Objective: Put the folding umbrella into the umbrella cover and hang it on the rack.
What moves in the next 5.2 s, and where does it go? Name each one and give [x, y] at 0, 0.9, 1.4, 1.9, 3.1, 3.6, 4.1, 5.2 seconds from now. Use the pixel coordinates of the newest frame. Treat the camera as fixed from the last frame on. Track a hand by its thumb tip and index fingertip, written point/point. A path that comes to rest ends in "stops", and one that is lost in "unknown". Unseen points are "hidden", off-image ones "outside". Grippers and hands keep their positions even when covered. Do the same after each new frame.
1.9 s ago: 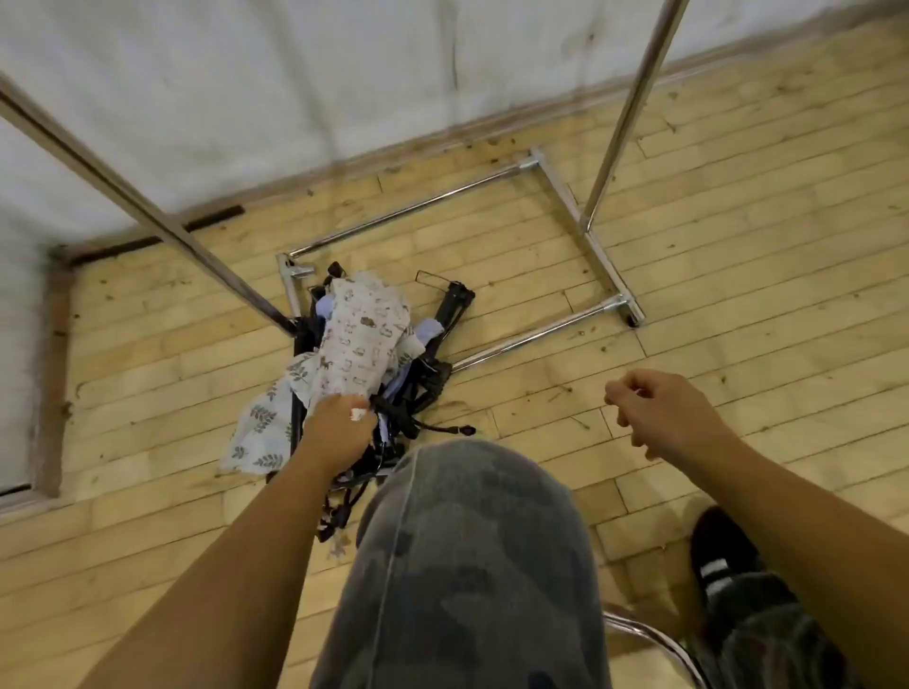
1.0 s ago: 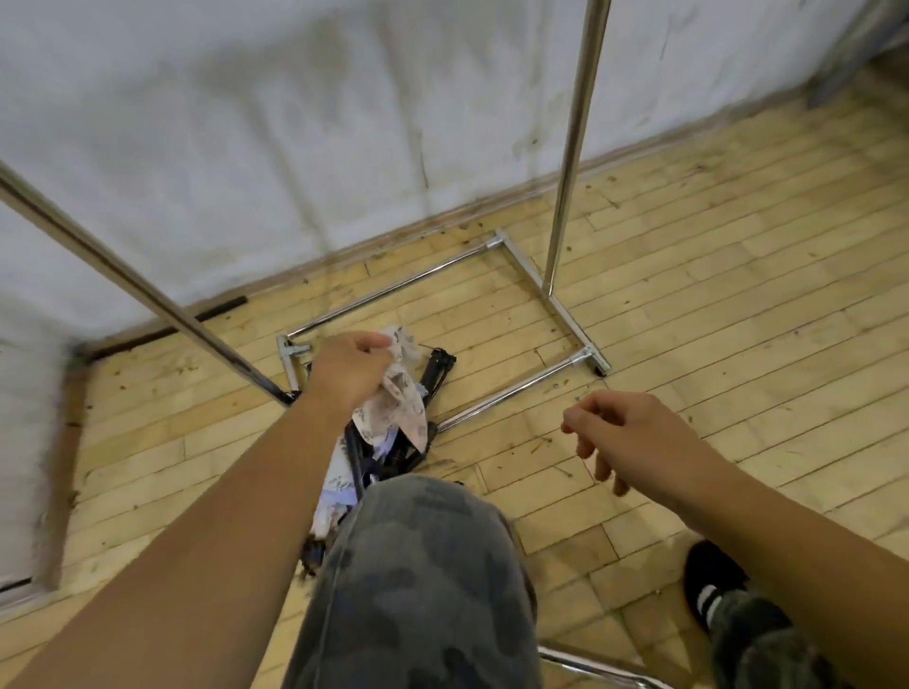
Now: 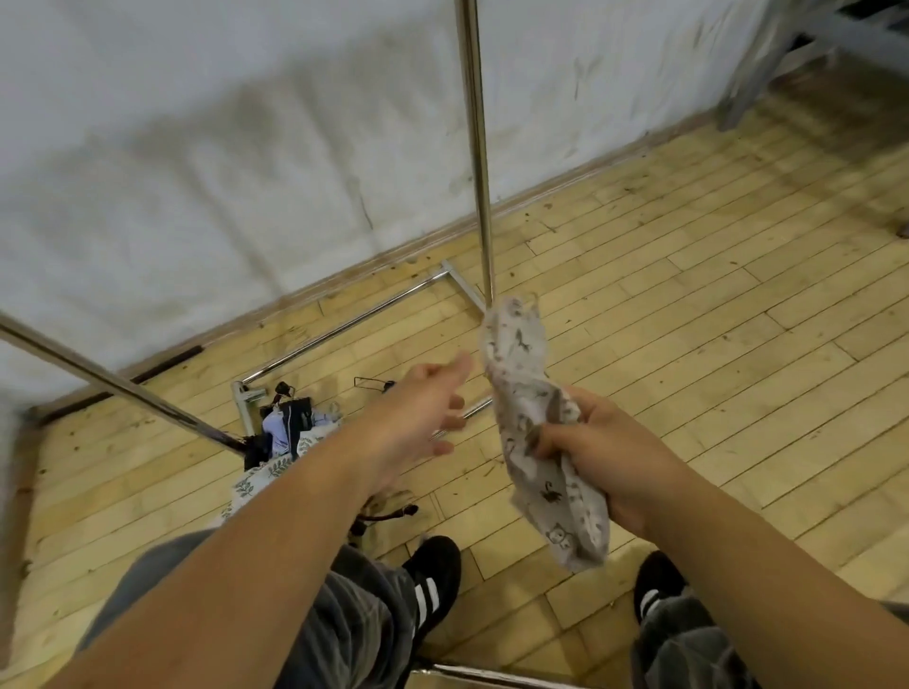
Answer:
cream animal-print drawstring bag: [543, 433] [496, 429] [498, 411] [506, 401] [557, 468] [559, 467] [560, 465] [476, 463]
left hand: [478, 363]/[472, 383] [462, 366]/[486, 373] [467, 373]/[477, 376] [423, 440]/[455, 348] unknown
right hand: [538, 450]/[509, 407] [555, 374]/[528, 369] [597, 361]/[584, 347] [607, 383]/[575, 357] [568, 460]/[558, 457] unknown

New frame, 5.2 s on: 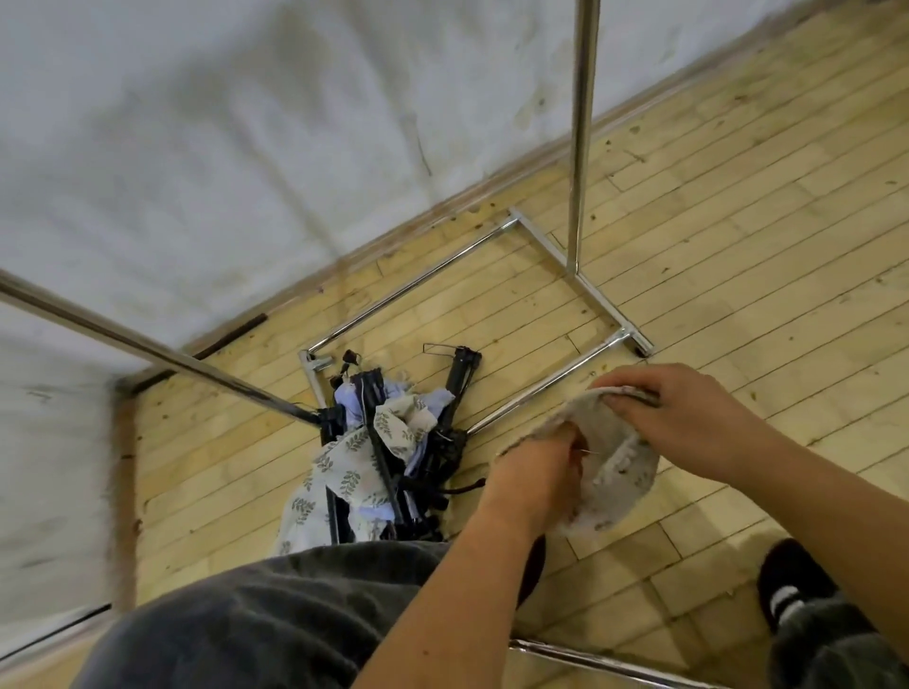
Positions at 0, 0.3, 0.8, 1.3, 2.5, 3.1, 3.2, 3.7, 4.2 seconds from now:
cream animal-print drawstring bag: [608, 462] [588, 449] [504, 420] [468, 433] [691, 614] outside outside outside [663, 616]
black umbrella-like hand pump: [386, 455] [386, 455] [386, 455] [380, 442] [486, 332] outside outside outside [856, 433]
left hand: [575, 448]/[579, 444] [564, 450]/[564, 435] [356, 423]/[348, 427] [396, 446]/[389, 450] [554, 365]/[533, 318] outside outside [879, 600]/[814, 559] [486, 565]/[501, 593]
right hand: [602, 393]/[579, 397] [586, 386]/[569, 392] [523, 383]/[504, 385] [495, 399]/[468, 389] [696, 505]/[679, 439] outside outside outside [843, 364]/[789, 390]

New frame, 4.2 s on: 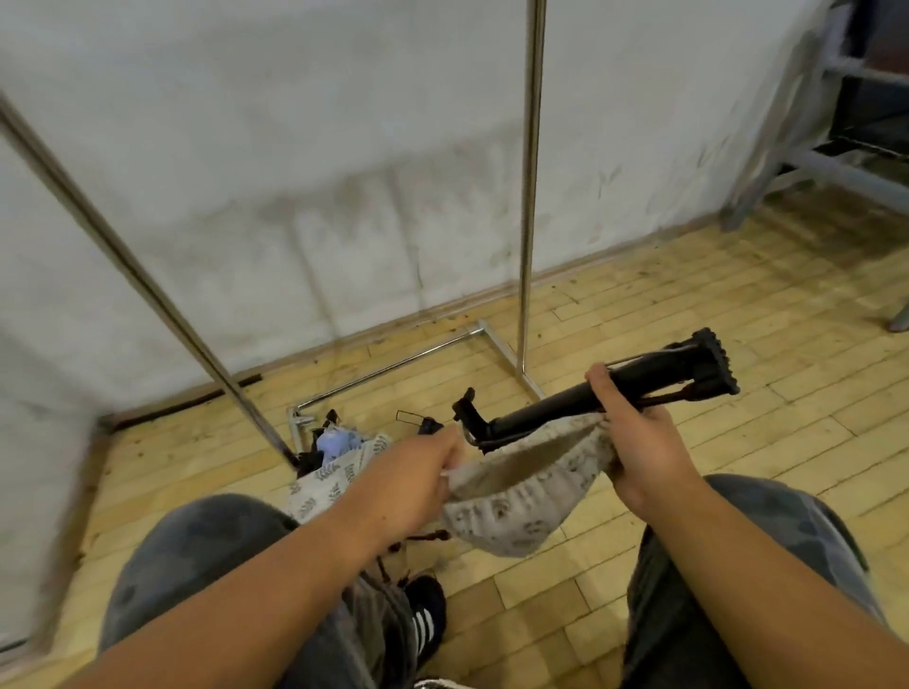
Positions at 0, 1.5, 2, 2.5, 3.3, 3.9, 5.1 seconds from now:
cream animal-print drawstring bag: [523, 490] [442, 460] [447, 460] [455, 477] [460, 467] [488, 493] [485, 504]
black umbrella-like hand pump: [596, 395] [534, 413] [560, 429] [535, 441] [532, 450] [526, 449] [481, 469]
left hand: [436, 478]/[445, 471] [383, 449]/[398, 381] [425, 451]/[442, 385] [434, 465]/[466, 391] [395, 446]/[428, 425] [441, 418]/[453, 420] [483, 455]/[485, 419]
right hand: [590, 366]/[584, 387] [544, 421]/[520, 392] [550, 451]/[547, 466] [495, 469]/[487, 442] [515, 482]/[517, 473] [513, 481]/[524, 455] [533, 485]/[500, 439]

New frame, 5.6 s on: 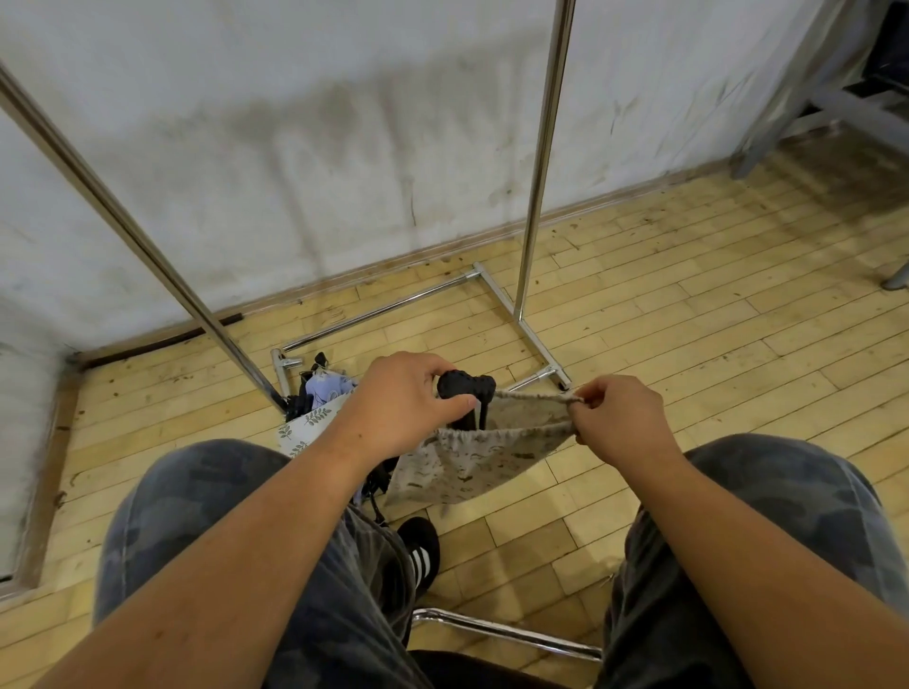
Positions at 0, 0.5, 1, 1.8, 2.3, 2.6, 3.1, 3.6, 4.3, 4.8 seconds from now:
cream animal-print drawstring bag: [483, 448] [477, 431] [490, 448] [470, 469] [507, 455] [505, 473] [497, 473] [484, 457] [314, 281] [92, 77]
black umbrella-like hand pump: [464, 401] [457, 391] [492, 409] [486, 427] [502, 425] [507, 441] [494, 440] [470, 420] [200, 118] outside
left hand: [476, 386]/[463, 366] [467, 372]/[452, 348] [504, 409]/[481, 397] [512, 390]/[519, 362] [517, 388]/[532, 364] [521, 398]/[531, 376] [514, 390]/[520, 372] [461, 347]/[480, 322] outside outside
right hand: [572, 400]/[571, 394] [557, 393]/[559, 383] [525, 379]/[524, 373] [522, 378]/[508, 368] [505, 401]/[486, 382] [501, 420]/[483, 407] [482, 431]/[471, 424] [452, 381]/[443, 393] [188, 14]/[171, 47] outside

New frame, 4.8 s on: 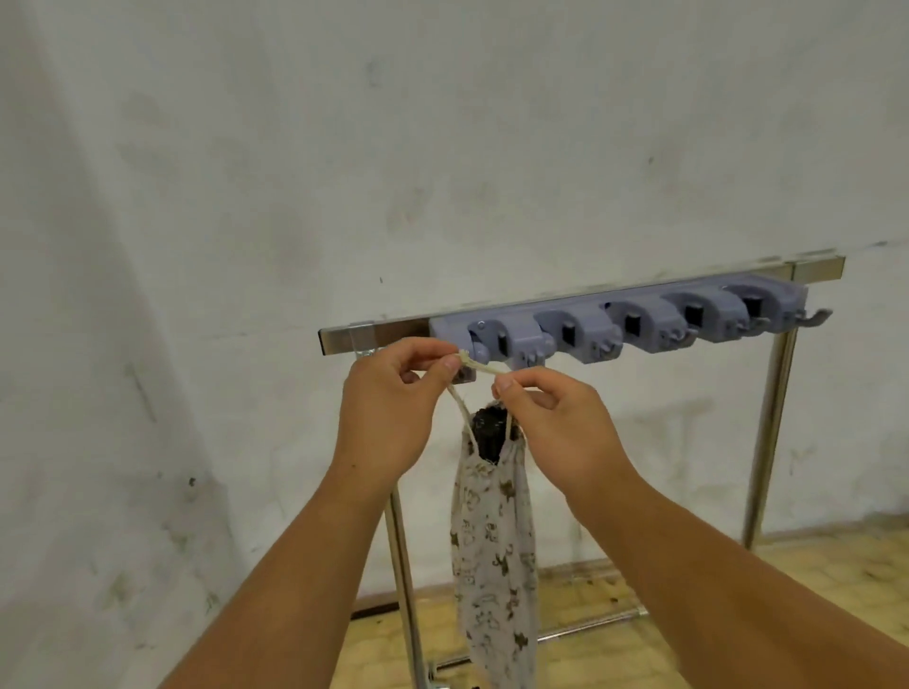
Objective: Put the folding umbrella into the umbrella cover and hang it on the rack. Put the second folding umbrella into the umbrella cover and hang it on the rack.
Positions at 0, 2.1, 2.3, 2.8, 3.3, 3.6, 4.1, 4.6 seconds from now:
cream animal-print drawstring bag: [494, 554] hidden hidden hidden hidden [604, 672] stops
right hand: [502, 375]/[495, 391] outside outside outside outside outside outside outside

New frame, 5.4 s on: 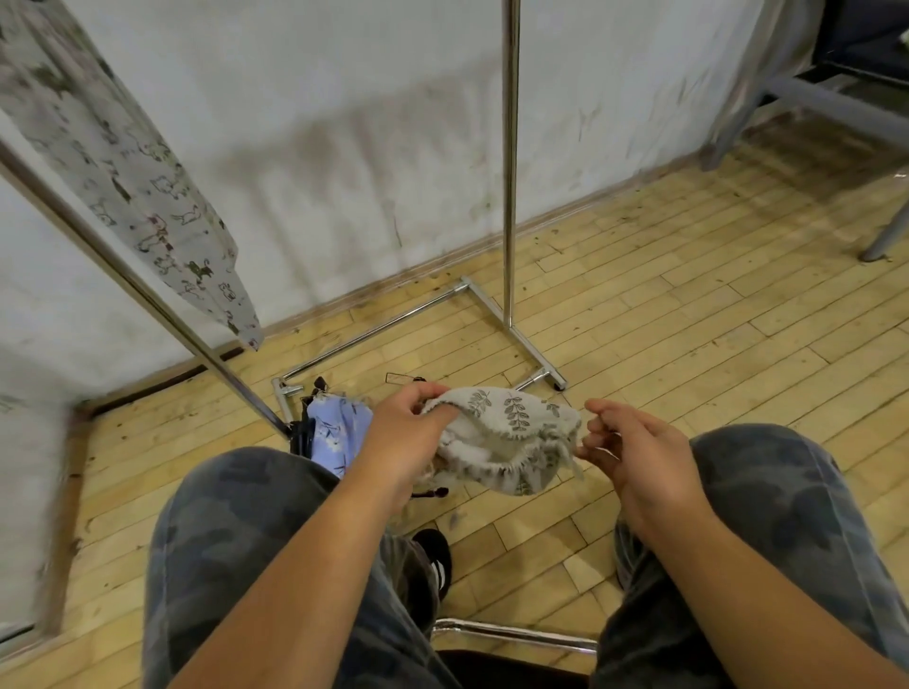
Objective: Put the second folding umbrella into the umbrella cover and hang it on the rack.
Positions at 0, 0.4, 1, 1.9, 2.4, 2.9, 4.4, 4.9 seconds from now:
cream leaf-print drawstring bag: [504, 438] [491, 463] [497, 448] [412, 418] [419, 409] [413, 406] [589, 498] [622, 480]
black umbrella-like hand pump: hidden hidden [300, 467] [300, 467] [298, 493] [297, 495] [573, 361] [722, 371]
left hand: [456, 398]/[458, 388] [504, 397]/[507, 406] [443, 423]/[450, 423] [324, 426]/[332, 426] [323, 466]/[288, 465] [329, 462]/[283, 468] [515, 395]/[521, 336] [564, 430]/[536, 439]
right hand: [600, 416]/[582, 408] [514, 459]/[488, 463] [560, 434]/[536, 400] [438, 416]/[446, 416] [421, 425]/[434, 418] [410, 432]/[415, 384] [543, 384]/[548, 403] [687, 368]/[648, 354]

